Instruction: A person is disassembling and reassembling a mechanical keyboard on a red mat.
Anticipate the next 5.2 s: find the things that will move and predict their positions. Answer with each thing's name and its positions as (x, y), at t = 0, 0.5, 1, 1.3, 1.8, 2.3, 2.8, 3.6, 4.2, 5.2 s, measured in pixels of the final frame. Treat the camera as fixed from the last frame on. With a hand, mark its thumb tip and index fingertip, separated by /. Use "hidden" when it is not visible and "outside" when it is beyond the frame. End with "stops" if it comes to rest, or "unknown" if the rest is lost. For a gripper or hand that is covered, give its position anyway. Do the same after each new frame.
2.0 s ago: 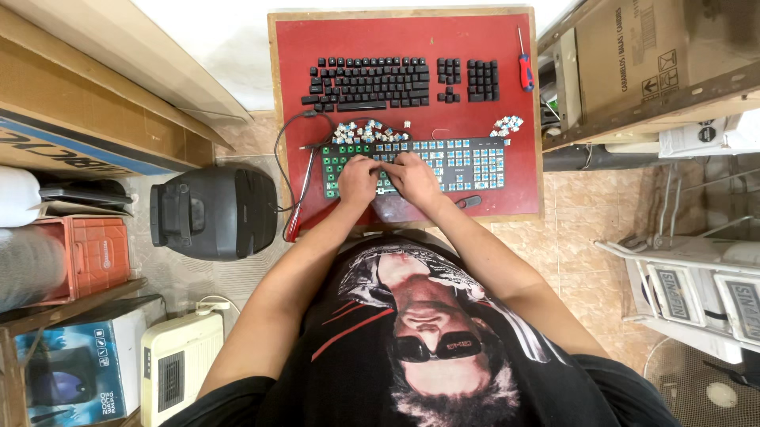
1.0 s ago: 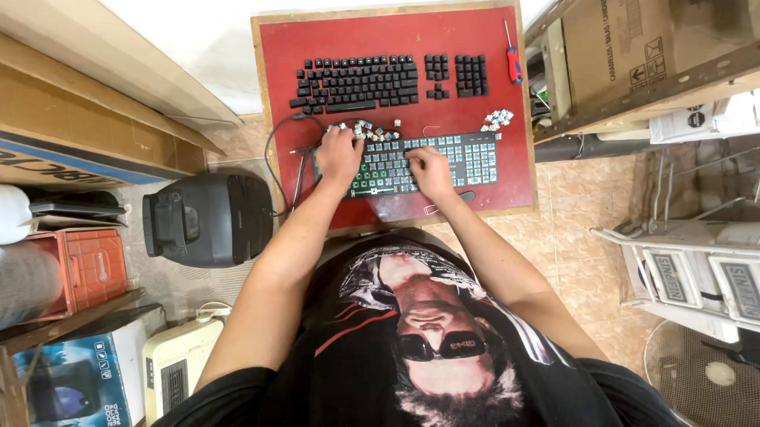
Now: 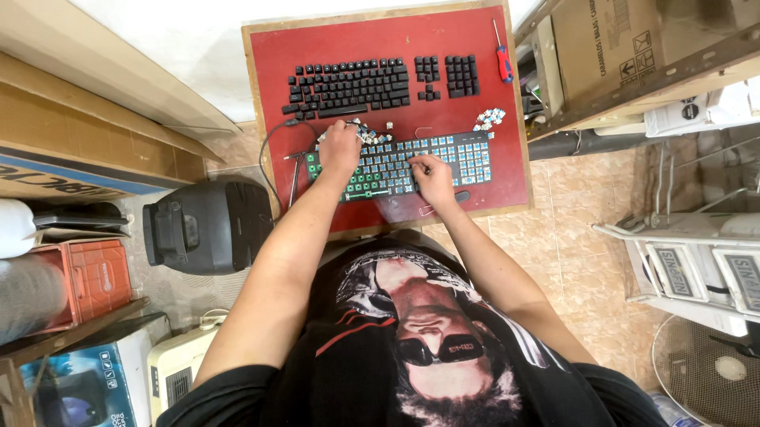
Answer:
blue and white keyboard switch: hidden hidden (377, 155) (379, 176) (375, 181) (373, 180) (375, 180) hidden hidden hidden
blue and white keyboard switch: hidden hidden hidden hidden hidden hidden hidden (321, 144) (366, 175) hidden
left hand: (360, 141)/(354, 136) (362, 139)/(352, 140) (377, 159)/(375, 153) (376, 179)/(376, 172) (372, 181)/(371, 177) (372, 184)/(370, 183) (373, 186)/(371, 183) (328, 148)/(320, 137) (365, 179)/(366, 175) (371, 184)/(368, 181)
right hand: (413, 165)/(407, 160) (419, 165)/(414, 160) (408, 161)/(401, 153) (385, 176)/(378, 168) (379, 183)/(376, 176) (377, 184)/(378, 178) (380, 182)/(377, 178) (382, 183)/(384, 186) (413, 169)/(404, 166) (381, 190)/(371, 183)

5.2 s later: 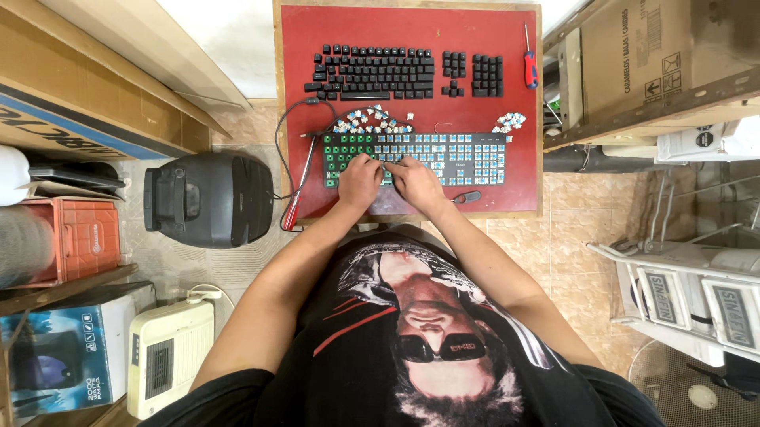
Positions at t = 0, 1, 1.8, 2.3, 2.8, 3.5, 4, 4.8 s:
blue and white keyboard switch: hidden hidden hidden hidden (373, 144) (373, 168) (369, 170) hidden
left hand: (383, 168)/(380, 166) (383, 171)/(380, 168) (343, 128)/(337, 124) (345, 129)/(345, 127) (371, 143)/(373, 136) (373, 168)/(375, 162) (369, 170)/(372, 165) (352, 128)/(350, 117)
right hand: (394, 175)/(384, 166) (395, 177)/(382, 169) (414, 162)/(407, 151) (429, 153)/(423, 144) (410, 154)/(405, 144) (386, 177)/(384, 172) stops

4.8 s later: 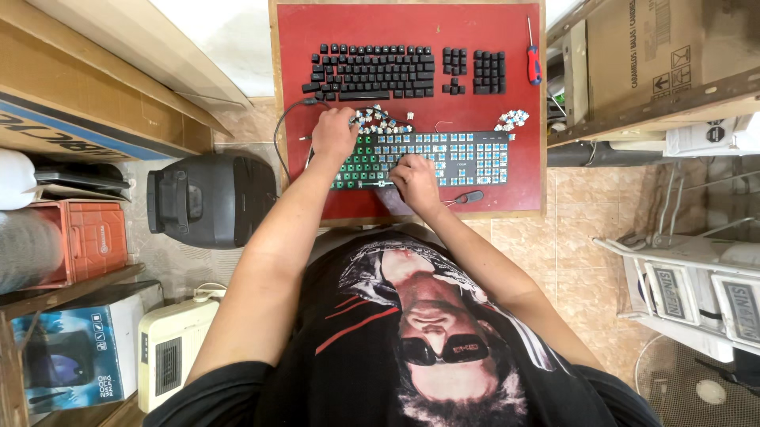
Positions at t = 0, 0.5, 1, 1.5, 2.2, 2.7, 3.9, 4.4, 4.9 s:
blue and white keyboard switch: hidden hidden (366, 130) (382, 165) (375, 171) hidden hidden hidden hidden
left hand: (357, 127)/(354, 116) (355, 128)/(352, 119) (367, 130)/(366, 123) (380, 171)/(381, 156) (370, 171)/(370, 178) (370, 170)/(371, 166) (378, 185)/(375, 177) (349, 135)/(348, 134) (347, 132)/(348, 125)
right hand: (388, 177)/(392, 176) (395, 174)/(397, 173) (426, 153)/(424, 148) (387, 167)/(380, 155) (380, 172)/(376, 166) (402, 166)/(398, 161) (391, 187)/(382, 184) (403, 172)/(395, 166) (424, 160)/(418, 154)

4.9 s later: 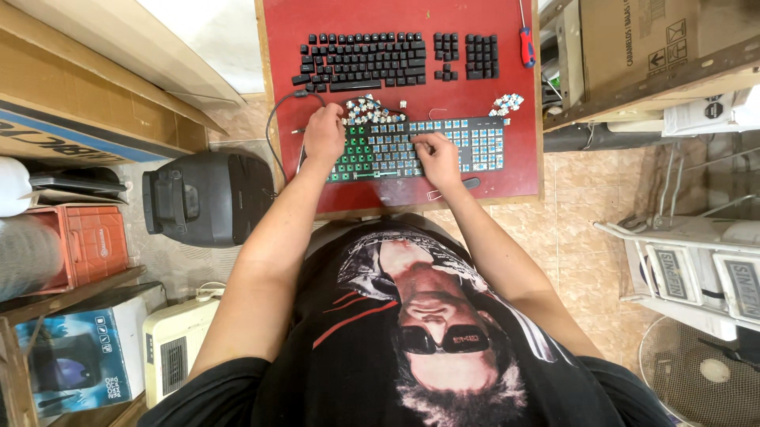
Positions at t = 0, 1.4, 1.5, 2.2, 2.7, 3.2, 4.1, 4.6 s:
blue and white keyboard switch: (344, 121) (353, 151) hidden hidden hidden hidden hidden hidden
left hand: (339, 121)/(340, 113) (350, 152)/(353, 145) (350, 156)/(353, 149) (369, 163)/(371, 155) (373, 160)/(372, 160) (365, 152)/(364, 150) (334, 118)/(332, 117) (342, 109)/(341, 107)
right hand: (418, 145)/(411, 140) (371, 159)/(368, 160) (370, 159)/(369, 162) (386, 150)/(381, 148) (395, 150)/(389, 146) (384, 166)/(370, 163) (401, 142)/(394, 135) (400, 138)/(392, 133)

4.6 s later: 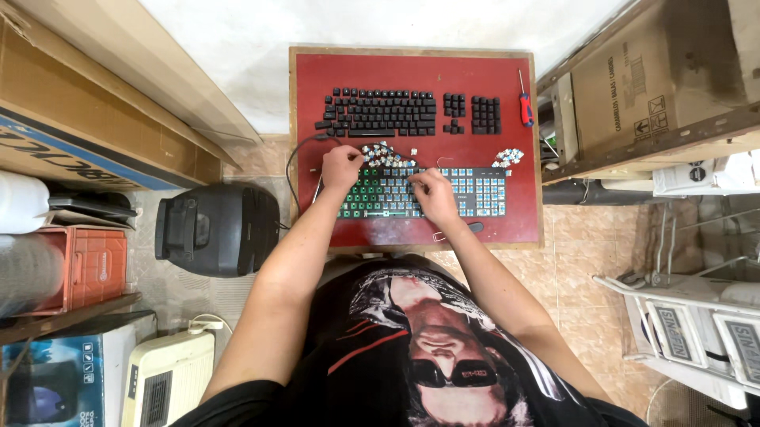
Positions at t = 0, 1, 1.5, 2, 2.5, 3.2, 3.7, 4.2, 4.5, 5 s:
blue and white keyboard switch: (363, 158) (369, 188) hidden hidden hidden hidden hidden hidden hidden hidden
blue and white keyboard switch: hidden hidden hidden hidden hidden (365, 162) (372, 180) hidden hidden hidden
left hand: (363, 155)/(362, 153) (363, 192)/(368, 186) (370, 198)/(371, 188) (377, 195)/(377, 190) (379, 193)/(378, 193) (367, 166)/(363, 162) (370, 185)/(373, 178) (369, 192)/(377, 175) (373, 189)/(375, 185) (374, 190)/(378, 185)
right hand: (415, 184)/(408, 178) (380, 192)/(373, 193) (381, 190)/(372, 191) (398, 181)/(389, 176) (409, 185)/(401, 179) (422, 187)/(415, 181) (411, 188)/(405, 182) stops

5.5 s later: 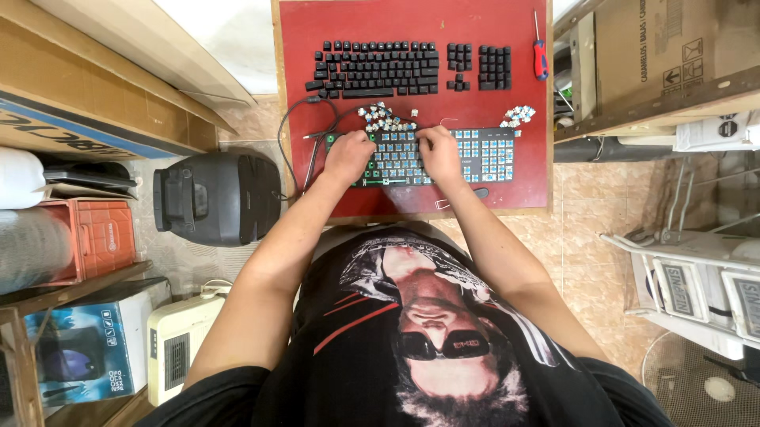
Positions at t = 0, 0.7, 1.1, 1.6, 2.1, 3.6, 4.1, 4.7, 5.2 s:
blue and white keyboard switch: hidden hidden (413, 123) (394, 126) (372, 133) (373, 135) hidden hidden hidden
left hand: (373, 152)/(370, 153) (373, 130)/(370, 127) (369, 131)/(372, 128) (363, 136)/(366, 129) (361, 140)/(364, 134) (364, 144)/(366, 135) (367, 143)/(368, 135) (370, 143)/(374, 139) (372, 147)/(371, 143)
right hand: (421, 138)/(415, 134) (411, 127)/(409, 125) (418, 118)/(408, 112) (394, 132)/(392, 120) (379, 136)/(369, 131) (378, 140)/(378, 139) (391, 132)/(384, 127) (427, 126)/(422, 121) (420, 126)/(419, 119)

